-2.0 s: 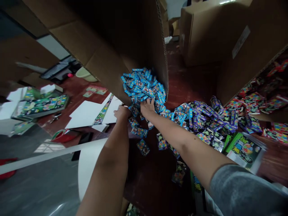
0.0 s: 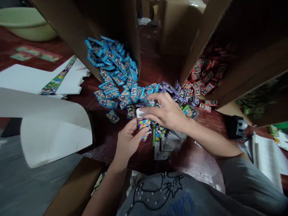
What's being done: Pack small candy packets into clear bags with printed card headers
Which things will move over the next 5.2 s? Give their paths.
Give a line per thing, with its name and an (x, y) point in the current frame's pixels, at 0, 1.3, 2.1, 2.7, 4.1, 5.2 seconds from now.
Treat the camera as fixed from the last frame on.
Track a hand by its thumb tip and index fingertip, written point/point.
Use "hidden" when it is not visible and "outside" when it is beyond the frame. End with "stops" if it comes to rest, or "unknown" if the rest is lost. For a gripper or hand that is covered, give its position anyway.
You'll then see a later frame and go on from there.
clear bag with green and black card: hidden hidden (161, 144) (161, 144) (134, 145) (134, 152)
purple candy packet: (144, 121) (164, 144) (156, 119) (161, 116) hidden hidden
left hand: (149, 128)/(145, 118) (163, 142)/(159, 127) (97, 144)/(95, 138) (154, 123)/(150, 120) (135, 142)/(128, 139) (137, 155)/(134, 151)
right hand: (147, 116)/(142, 110) (163, 135)/(162, 133) (153, 130)/(156, 109) (192, 144)/(185, 138) (141, 139)/(142, 137) (139, 148)/(139, 145)

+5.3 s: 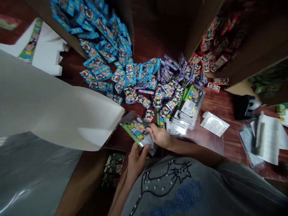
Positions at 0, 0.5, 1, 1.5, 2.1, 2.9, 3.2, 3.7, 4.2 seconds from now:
clear bag with green and black card: (139, 133) (130, 134) (129, 130) (129, 130) (129, 130) (129, 130) (129, 130) (137, 135) (170, 142)
purple candy packet: (149, 116) (146, 122) (150, 114) (197, 140) (197, 148) (198, 146) (199, 148) (211, 144) (198, 150)
blue candy packet: hidden hidden (155, 66) (216, 130) (200, 139) (184, 145) (194, 145) (206, 141) (195, 147)
left hand: (148, 144)/(144, 139) (139, 141)/(136, 139) (150, 118)/(147, 107) (196, 141)/(197, 131) (197, 144)/(207, 128) (181, 148)/(190, 141) (190, 151)/(198, 134) (135, 139)/(154, 129) (167, 151)/(173, 131)
right hand: (145, 131)/(145, 128) (147, 121)/(146, 115) (153, 75)/(152, 69) (218, 141)/(211, 136) (203, 151)/(219, 130) (196, 154)/(198, 135) (197, 159)/(201, 134) (206, 155)/(216, 132) (192, 156)/(198, 138)

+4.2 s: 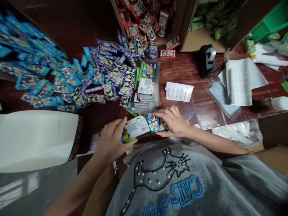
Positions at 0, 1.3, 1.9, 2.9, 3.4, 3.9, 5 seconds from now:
clear bag with green and black card: (131, 129) (161, 118) hidden (161, 114) stops
green candy packet: hidden hidden hidden (191, 69) (183, 86) (178, 89) (175, 92)
green candy packet: hidden hidden hidden (192, 54) (164, 94) (164, 99) (158, 95)
left hand: (134, 138)/(127, 117) (159, 123)/(159, 107) (170, 55)/(173, 47) (191, 67)/(184, 64) (176, 94)/(171, 84) (170, 94)/(168, 84) (170, 98)/(167, 82)
right hand: (155, 133)/(153, 113) (177, 120)/(176, 105) (190, 8)/outside (210, 67)/(219, 41) (187, 92)/(186, 90) (186, 92)/(190, 81) (179, 76)/(175, 84)

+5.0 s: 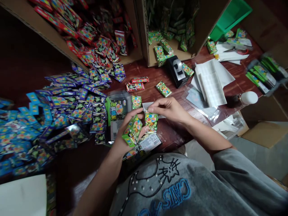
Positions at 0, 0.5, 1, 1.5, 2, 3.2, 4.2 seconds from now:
clear bag with green and black card: (142, 147) (142, 147) (142, 147) (142, 147) (142, 147) (158, 143) (162, 138)
green candy packet: (151, 122) (178, 110) (183, 111) (184, 127) (182, 127) (176, 136) (162, 120)
green candy packet: (134, 130) (168, 105) (177, 105) (181, 107) stops
red candy packet: (135, 87) (135, 87) (138, 85) (176, 132) (177, 132) (172, 138) hidden
left hand: (148, 127)/(141, 111) (177, 113)/(173, 100) (145, 81)/(126, 77) (173, 137)/(175, 119) (173, 138)/(174, 116) (160, 149)/(159, 132) (158, 130)/(151, 118)
right hand: (147, 111)/(148, 113) (174, 129)/(177, 100) (180, 121)/(185, 102) (182, 136)/(182, 117) (184, 140)/(182, 118) (177, 148)/(169, 127) (168, 127)/(163, 121)

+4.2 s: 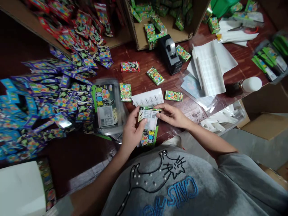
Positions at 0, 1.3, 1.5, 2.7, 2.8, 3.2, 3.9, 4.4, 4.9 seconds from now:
clear bag with green and black card: (148, 128) (135, 132) (136, 131) (137, 118) (137, 118) (137, 118) (133, 128) (136, 130) (133, 132)
white sticker sheet: (148, 98) (148, 98) (148, 98) (144, 91) (145, 93) (144, 91) (137, 85) stops
left hand: (147, 121)/(139, 107) (129, 116)/(130, 116) (129, 116)/(131, 116) (133, 81)/(132, 84) (131, 82)/(131, 85) (135, 82)/(133, 83) (130, 112)/(127, 102) (130, 116)/(133, 115) (130, 119)/(132, 117)
right hand: (157, 117)/(152, 111) (133, 114)/(138, 113) (135, 113)/(139, 113) (149, 76)/(155, 85) (152, 71)/(155, 85) (151, 75)/(153, 78) (135, 106)/(130, 90) (135, 107)/(130, 84) (133, 117)/(117, 98)

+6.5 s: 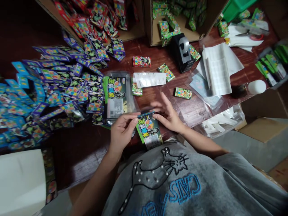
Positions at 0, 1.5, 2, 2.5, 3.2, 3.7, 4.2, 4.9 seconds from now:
clear bag with green and black card: (149, 130) (141, 140) hidden hidden (72, 159) stops
clear bag with green and black card: (117, 96) (117, 96) (115, 95) (109, 118) (135, 124) (133, 121) stops
blue candy packet: hidden hidden hidden hidden hidden (3, 92) outside (163, 111)
blue candy packet: hidden hidden hidden hidden hidden hidden outside (178, 111)
left hand: (137, 119)/(135, 118) (124, 133)/(125, 131) unknown
right hand: (154, 117)/(159, 92) (130, 129)/(129, 124) (107, 98)/(107, 81) (111, 117)/(115, 112) (141, 113)/(143, 114) (73, 110)/(69, 100) (35, 111)/(5, 96) (180, 122)/(177, 103)

